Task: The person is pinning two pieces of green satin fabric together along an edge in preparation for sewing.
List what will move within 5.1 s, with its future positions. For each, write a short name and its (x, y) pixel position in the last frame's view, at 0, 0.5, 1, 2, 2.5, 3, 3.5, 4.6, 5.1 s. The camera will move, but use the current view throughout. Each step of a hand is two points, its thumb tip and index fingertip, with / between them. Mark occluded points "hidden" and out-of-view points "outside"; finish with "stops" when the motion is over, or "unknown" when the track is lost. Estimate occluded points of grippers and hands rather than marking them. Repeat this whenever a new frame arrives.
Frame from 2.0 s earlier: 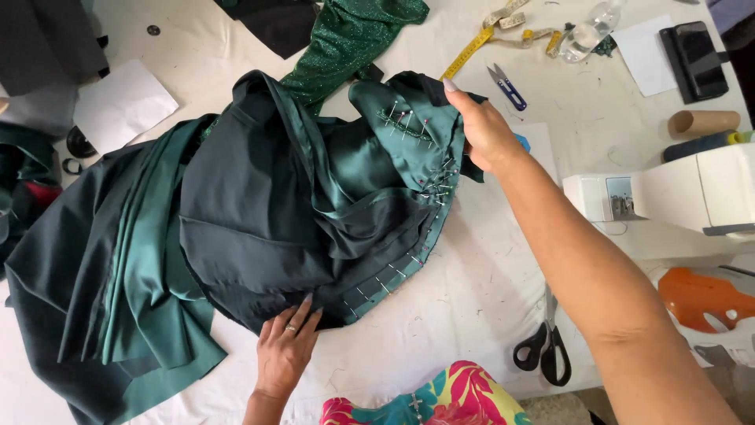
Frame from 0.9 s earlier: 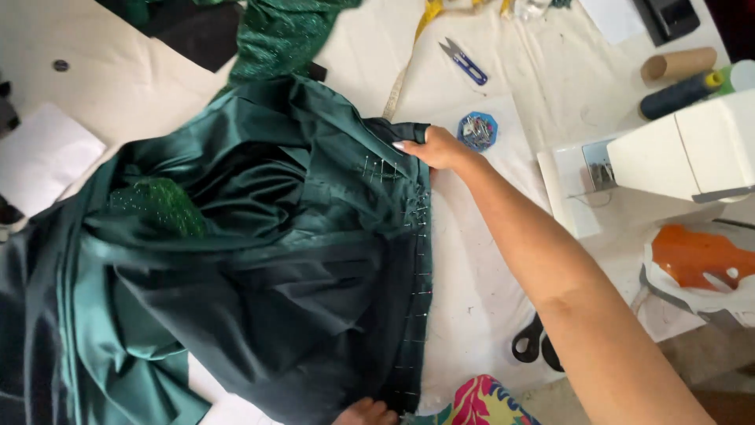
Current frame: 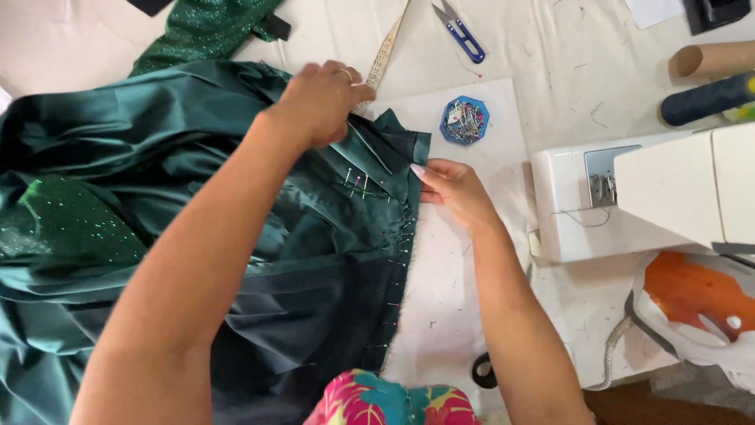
green satin garment: (254, 242) (229, 258) (224, 246) (227, 243) (231, 242) stops
left hand: (342, 125)/(373, 98) (344, 159)/(344, 153) (355, 260)/(366, 242) (377, 179)/(390, 164) (394, 256)/(400, 248) (397, 252)/(397, 247) (395, 213)/(398, 204) (422, 237)/(418, 237) (385, 266)/(387, 268)
right hand: (414, 169)/(415, 170) (416, 168)/(415, 171) (419, 170)/(416, 171) (415, 219)/(413, 210) (422, 206)/(421, 200) (420, 195)/(412, 192) (421, 197)/(409, 193) (341, 269)/(350, 238) (420, 294)/(411, 283)

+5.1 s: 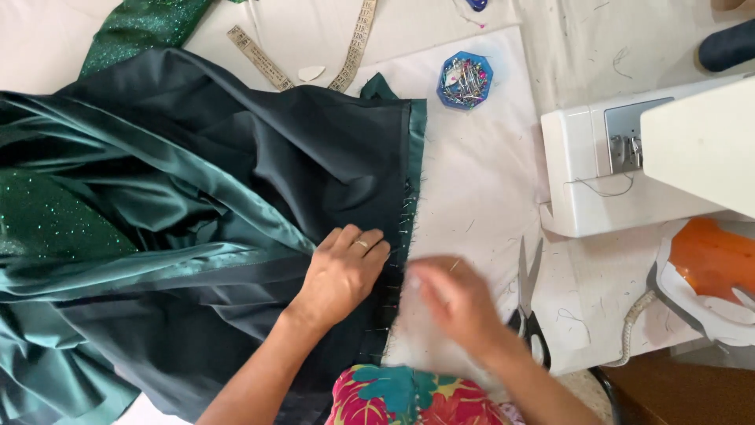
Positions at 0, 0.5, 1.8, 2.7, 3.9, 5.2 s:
left hand: (378, 248)/(382, 250) (373, 221)/(369, 219) (395, 256)/(394, 253) (389, 258)/(385, 260) (383, 260)/(390, 225) (393, 260)/(401, 215)
right hand: (417, 277)/(408, 266) (405, 166)/(397, 156) (393, 192)/(394, 159) (388, 209)/(393, 160) (393, 200)/(394, 158) (467, 111)/(467, 91)

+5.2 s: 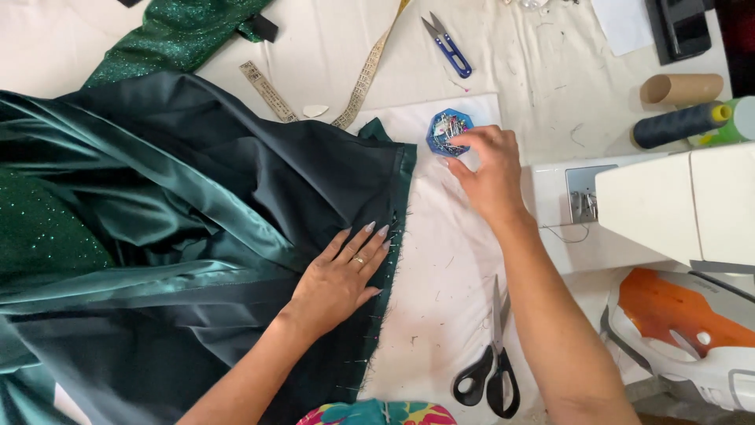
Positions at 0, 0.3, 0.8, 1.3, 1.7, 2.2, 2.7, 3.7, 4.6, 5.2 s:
straight sewing pin: hidden (443, 148) (438, 175) (403, 209) (397, 215) (398, 219) (398, 219) (388, 222) stops
right hand: (451, 160)/(453, 143) (445, 154)/(446, 151) (448, 182)/(445, 173) (411, 214)/(410, 208) (403, 218)/(403, 215) (410, 223)/(409, 221) (414, 221)/(408, 220) (397, 221)/(404, 212) (473, 157)/(464, 145) (459, 162)/(456, 155)

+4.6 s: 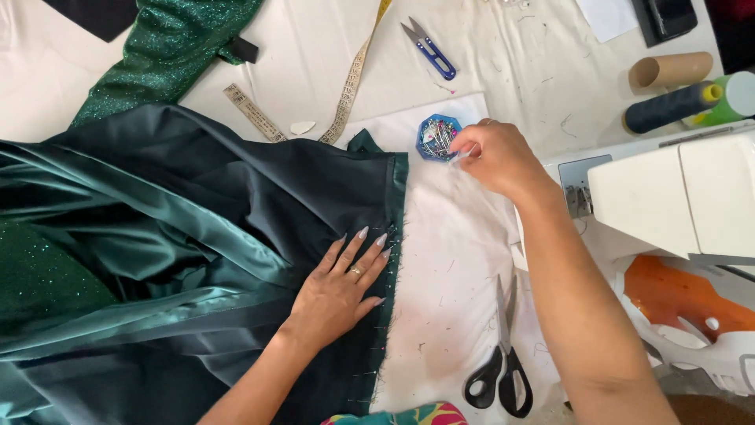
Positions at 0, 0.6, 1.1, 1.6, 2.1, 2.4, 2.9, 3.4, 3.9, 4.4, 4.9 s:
green satin garment: (201, 272) (195, 272) (212, 278) (221, 275) (231, 275) (220, 272) (221, 273) (211, 272) (203, 274) (199, 277) (192, 277)
straight sewing pin: hidden (444, 158) (449, 150) (460, 212) (441, 284) (434, 284) (428, 279) (399, 260) (389, 262) (389, 262) (392, 270)
left hand: (378, 300)/(388, 256) (378, 301)/(386, 256) (375, 309)/(382, 283) (359, 262)/(364, 254) (369, 253)/(375, 244) (387, 288)/(386, 288) (389, 296)/(387, 293) (388, 301)/(386, 296) (386, 300)/(386, 295) (387, 307)/(381, 268) (385, 321)/(377, 269)
right hand: (464, 159)/(454, 148) (450, 165)/(447, 158) (450, 149)/(452, 146) (470, 212)/(466, 205) (450, 286)/(448, 276) (442, 286)/(440, 280) (437, 280)/(438, 274) (405, 262)/(407, 257) (394, 264)/(397, 259) (395, 265)/(396, 259) (401, 269)/(400, 266)

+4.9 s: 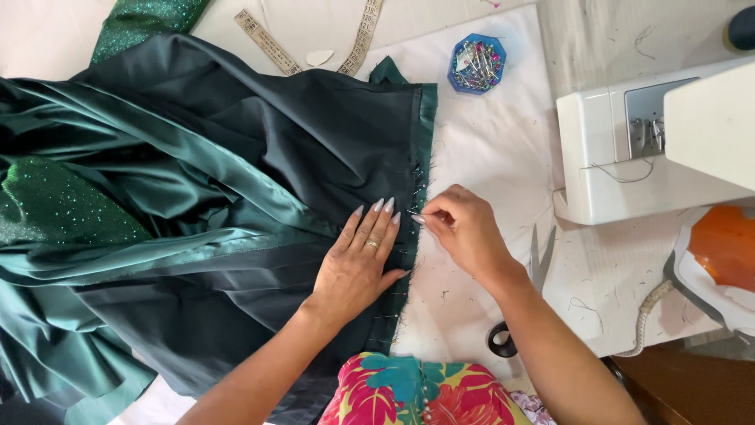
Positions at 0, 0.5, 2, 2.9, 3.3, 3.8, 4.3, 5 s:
left hand: (407, 269)/(399, 216) (415, 267)/(396, 210) (415, 270)/(406, 215) (415, 270)/(399, 213) (416, 271)/(405, 215) (417, 272)/(406, 216) (418, 271)/(398, 212) (405, 262)/(399, 235)

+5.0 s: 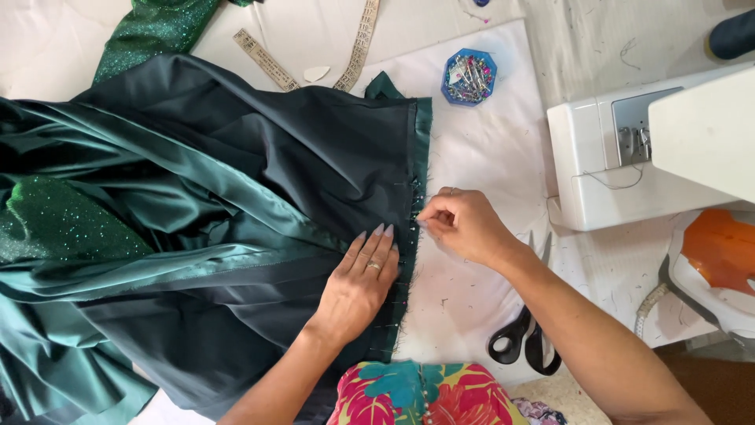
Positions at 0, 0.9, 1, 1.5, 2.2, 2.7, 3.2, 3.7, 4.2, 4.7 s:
green satin garment: (212, 236) (225, 233) (225, 235) (227, 231) (225, 233) (225, 232) (223, 234) (220, 233) (226, 226) (216, 234)
straight sewing pin: (415, 220) (390, 173) (392, 173) (392, 175) (419, 217) (413, 218) (415, 222) (410, 224) (413, 224) hidden
left hand: (403, 271)/(396, 245) (404, 266)/(406, 253) stops
right hand: (429, 224)/(422, 224) (407, 183)/(400, 174) (407, 184)/(400, 175) (407, 184)/(401, 177) (433, 219)/(433, 226) (425, 225)/(424, 226) (431, 222)/(426, 222) (423, 224)/(418, 223) (424, 218)/(433, 212) (490, 102)/(479, 93)

